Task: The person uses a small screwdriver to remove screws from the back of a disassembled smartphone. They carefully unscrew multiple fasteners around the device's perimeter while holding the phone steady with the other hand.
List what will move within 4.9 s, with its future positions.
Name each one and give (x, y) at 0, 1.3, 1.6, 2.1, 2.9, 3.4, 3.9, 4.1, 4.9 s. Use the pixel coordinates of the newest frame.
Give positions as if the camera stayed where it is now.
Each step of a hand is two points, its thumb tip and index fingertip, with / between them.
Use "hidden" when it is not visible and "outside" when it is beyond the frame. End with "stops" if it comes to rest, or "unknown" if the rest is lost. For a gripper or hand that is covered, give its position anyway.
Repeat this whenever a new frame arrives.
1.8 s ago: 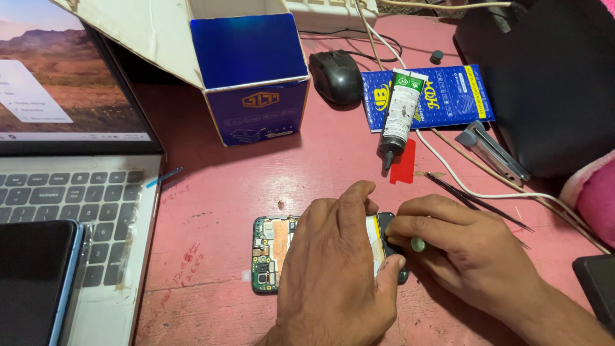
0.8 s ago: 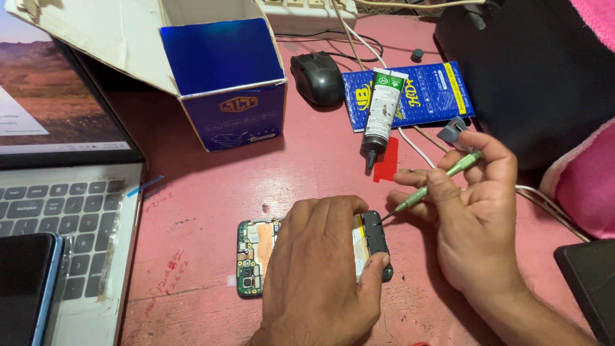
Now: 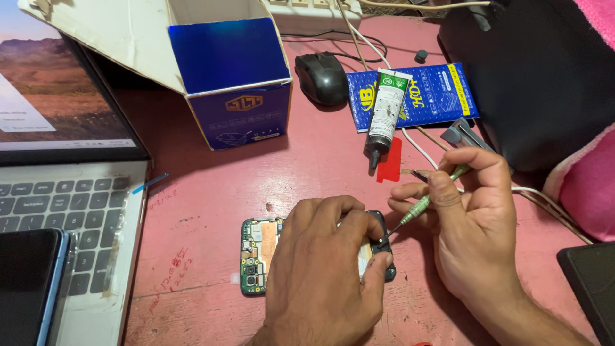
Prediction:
green precision screwdriver: (428, 200) (433, 214) (440, 222) (436, 227) (438, 188) (429, 195) (424, 207) (429, 218) (419, 218)
left hand: (384, 264)/(375, 236) (383, 266)/(369, 261) (376, 268)/(371, 258) (374, 270)/(370, 254) (382, 265)/(339, 178) (382, 265)/(342, 180) (378, 266)/(342, 180) stops
right hand: (437, 179)/(446, 163) (429, 210)/(460, 172) (415, 250)/(498, 167) (401, 255)/(501, 190) (411, 201)/(480, 137) (400, 211)/(466, 147) (395, 222)/(423, 164) (404, 234)/(415, 175) (389, 234)/(402, 170)

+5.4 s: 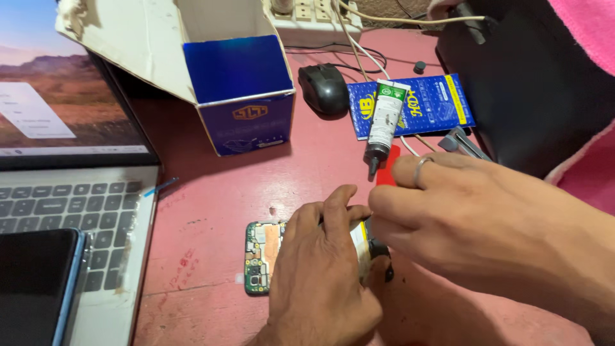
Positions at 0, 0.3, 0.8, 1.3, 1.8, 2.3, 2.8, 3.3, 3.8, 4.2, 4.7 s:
green precision screwdriver: hidden hidden hidden hidden (433, 164) (439, 182) (403, 301) (425, 225) (399, 234) (398, 244) (430, 203)
left hand: (379, 268)/(347, 187) (375, 267)/(346, 189) (352, 281)/(349, 189) (373, 268)/(346, 192) (365, 259)/(345, 191) (374, 256)/(342, 194) (343, 243)/(342, 192) (360, 251)/(347, 193) (371, 267)/(345, 200) (371, 272)/(346, 199) (372, 274)/(375, 247)
right hand: (426, 239)/(414, 228) (419, 250)/(411, 227) (413, 248)/(416, 229) (418, 243)/(413, 229) (448, 180)/(447, 157) (448, 219)/(426, 182) (407, 319)/(392, 314) (400, 258)/(392, 259) (391, 254)/(378, 244) (390, 261)/(376, 250) (437, 215)/(446, 156)

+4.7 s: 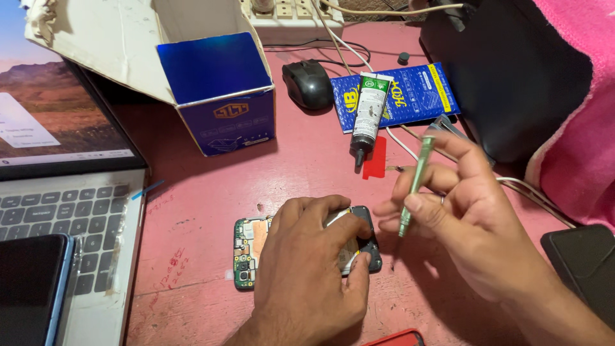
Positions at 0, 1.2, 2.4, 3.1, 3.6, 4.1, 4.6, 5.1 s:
green precision screwdriver: (413, 192) (411, 190) (406, 215) (408, 218) (425, 205) (381, 290) (355, 313) (413, 223)
left hand: (359, 263)/(361, 237) (363, 258)/(362, 231) (359, 262)/(335, 198) (359, 261)/(333, 187) (359, 263)/(335, 193) (316, 236)/(325, 195) (317, 234)/(321, 188) (356, 268)/(353, 238)
right hand: (419, 203)/(427, 146) (393, 213)/(438, 144) (395, 249)/(399, 178) (390, 244)/(376, 145) (411, 214)/(418, 136) (375, 312)/(359, 300) (365, 334)/(361, 302) (390, 243)/(397, 240)

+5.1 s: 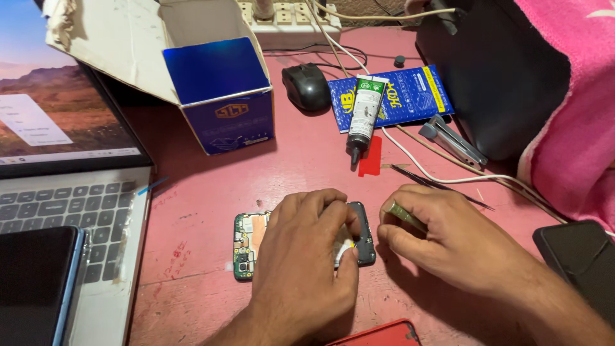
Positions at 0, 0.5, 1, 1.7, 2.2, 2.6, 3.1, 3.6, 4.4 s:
green precision screwdriver: (406, 216) (389, 243) (388, 256) (405, 190) (394, 200) (395, 203) (385, 240) (399, 237) (406, 233)
left hand: (350, 258)/(347, 229) (345, 264)/(338, 209) (349, 263)/(338, 209) (352, 262)/(339, 207) (355, 260)/(342, 201) (350, 263)/(338, 206) (350, 266)/(340, 199) (350, 263)/(338, 205) (368, 275)/(372, 217)
right hand: (384, 235)/(391, 233) (370, 261)/(366, 250) (374, 272)/(361, 258) (404, 195)/(425, 124) (387, 209)/(406, 147) (386, 217)/(407, 159) (380, 261)/(378, 217) (378, 254)/(369, 179) (383, 260)/(378, 179)

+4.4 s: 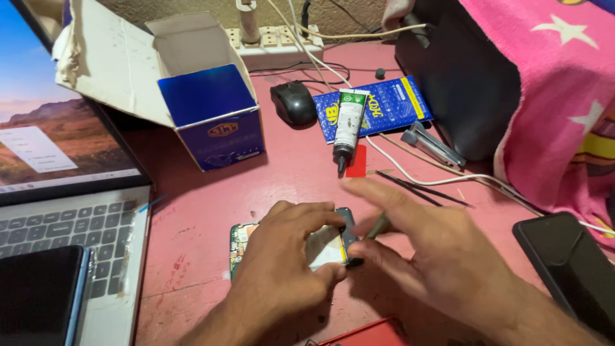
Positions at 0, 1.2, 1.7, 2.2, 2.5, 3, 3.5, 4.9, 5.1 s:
green precision screwdriver: (378, 227) (391, 209) (385, 217) (386, 214) (387, 216) (364, 221) (402, 197) (393, 189) (387, 189)
left hand: (349, 269)/(349, 215) (341, 273)/(334, 216) (340, 273)/(332, 214) (342, 274)/(338, 216) (341, 273)/(339, 213) (315, 223)/(330, 199) (353, 220)/(354, 227) (344, 250)/(359, 221) (344, 254)/(361, 223)
right hand: (360, 254)/(348, 179) (368, 223)/(370, 219) (366, 237)/(356, 230) (362, 235)/(355, 224) (364, 237)/(358, 227) (358, 237)/(354, 222) (374, 224)/(369, 205) (369, 208)/(404, 158) (369, 209)/(396, 163)

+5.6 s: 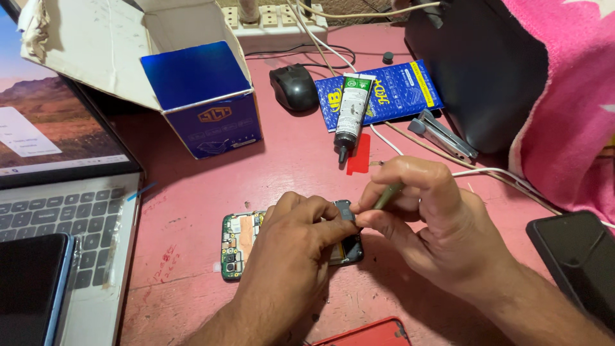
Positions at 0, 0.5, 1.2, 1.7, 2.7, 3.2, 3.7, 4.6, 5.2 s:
green precision screwdriver: (383, 198) (380, 207) (379, 202) (383, 208) (380, 198) (414, 173) (400, 178) (380, 181) (379, 181)
left hand: (338, 247)/(358, 231) (323, 236)/(323, 215) (313, 234)/(328, 222) (319, 232)/(330, 219) (302, 318)/(300, 314) (328, 306)/(311, 302) (306, 304)/(302, 296) (330, 282)/(317, 267) (306, 256)/(304, 248)
right hand: (368, 221)/(389, 177) (367, 231)/(366, 153) (365, 227)/(362, 145) (369, 234)/(373, 152) (372, 218)/(358, 202) (410, 180)/(447, 110) (390, 180)/(414, 116) (361, 197)/(395, 137) (361, 193)/(395, 134)

